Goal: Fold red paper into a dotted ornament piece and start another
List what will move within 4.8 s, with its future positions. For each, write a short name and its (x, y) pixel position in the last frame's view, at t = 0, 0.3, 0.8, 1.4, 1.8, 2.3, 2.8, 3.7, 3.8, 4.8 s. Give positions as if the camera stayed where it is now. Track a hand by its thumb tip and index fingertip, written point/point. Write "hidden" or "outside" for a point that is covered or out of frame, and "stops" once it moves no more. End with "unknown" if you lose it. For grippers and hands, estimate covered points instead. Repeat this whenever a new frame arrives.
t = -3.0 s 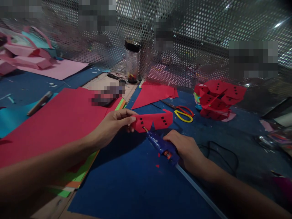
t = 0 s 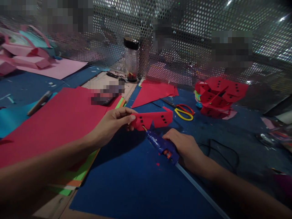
red dotted paper cutout: (152, 118) (152, 117) (152, 117) (151, 117) (149, 115) (156, 121) (155, 123) (156, 125) (157, 126) (155, 123)
blue hot glue gun: (162, 145) (163, 145) (163, 145) (168, 144) (191, 134) (211, 143) (212, 140) (217, 138) (218, 138) (222, 137)
left hand: (137, 117)/(138, 116) (137, 116)/(137, 115) (137, 117)/(138, 116) (137, 115)/(137, 115) (136, 114)/(135, 113) (143, 123)/(140, 116) stops
right hand: (165, 148)/(162, 143) (165, 147)/(163, 143) (165, 148)/(163, 143) (170, 145)/(164, 139) (191, 141)/(186, 133) (210, 148)/(211, 140) (210, 144)/(212, 138) (216, 142)/(220, 136) (216, 142)/(220, 136) (218, 142)/(225, 136)

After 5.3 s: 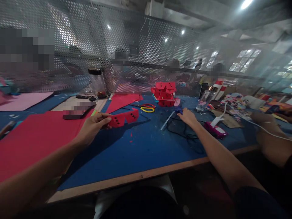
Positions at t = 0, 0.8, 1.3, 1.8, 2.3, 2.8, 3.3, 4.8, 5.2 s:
red dotted paper cutout: (125, 117) (124, 118) (130, 119) (135, 118) (134, 115) (137, 117) stops
left hand: (113, 119)/(112, 117) (113, 119)/(113, 117) (118, 119)/(118, 118) (123, 118)/(123, 117) (120, 118)/(120, 116) (125, 121)/(123, 117) (129, 127)/(129, 123) (130, 129)/(130, 125) (125, 125)/(127, 122)

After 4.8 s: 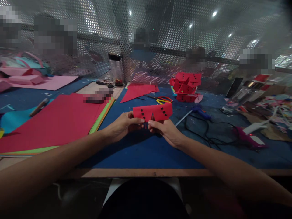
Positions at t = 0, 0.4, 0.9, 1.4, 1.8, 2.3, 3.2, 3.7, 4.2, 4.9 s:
red dotted paper cutout: (153, 112) (154, 110) (154, 112) (150, 111) (150, 112) (149, 113) (146, 116) (145, 116) (154, 115) (149, 117)
left hand: (146, 121)/(146, 117) (142, 115)/(143, 113) (136, 105)/(139, 110) (133, 103)/(134, 108) (134, 104)/(135, 109) (133, 102)/(134, 108) (131, 102)/(133, 104) (134, 105)/(132, 100) (160, 117)/(158, 114) (157, 115)/(154, 118)
right hand: (148, 122)/(149, 123) (150, 119)/(150, 120) (149, 123)/(149, 121) (169, 101)/(164, 102) (167, 104)/(166, 106) (166, 104)/(164, 105) (165, 104)/(165, 107) (162, 107)/(162, 113) (162, 110)/(161, 111) (165, 106)/(160, 114)

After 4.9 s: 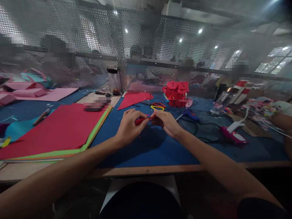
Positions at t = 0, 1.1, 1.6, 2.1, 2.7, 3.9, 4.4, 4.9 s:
red dotted paper cutout: (142, 120) (143, 121) (142, 121) (141, 117) (143, 120) (142, 128) (140, 130) (139, 129)
left hand: (149, 119)/(147, 121) (149, 120)/(148, 121) (148, 120)/(148, 122) (139, 110)/(146, 116) (141, 116)/(146, 117) (146, 114)/(150, 114) (147, 118)/(150, 120) (147, 118)/(149, 119)
right hand: (155, 111)/(152, 118) (150, 117)/(150, 121) (150, 117)/(150, 121) (152, 114)/(152, 117) (157, 108)/(156, 110) (151, 117)/(152, 118) (150, 118)/(151, 120) (150, 123)/(150, 119)

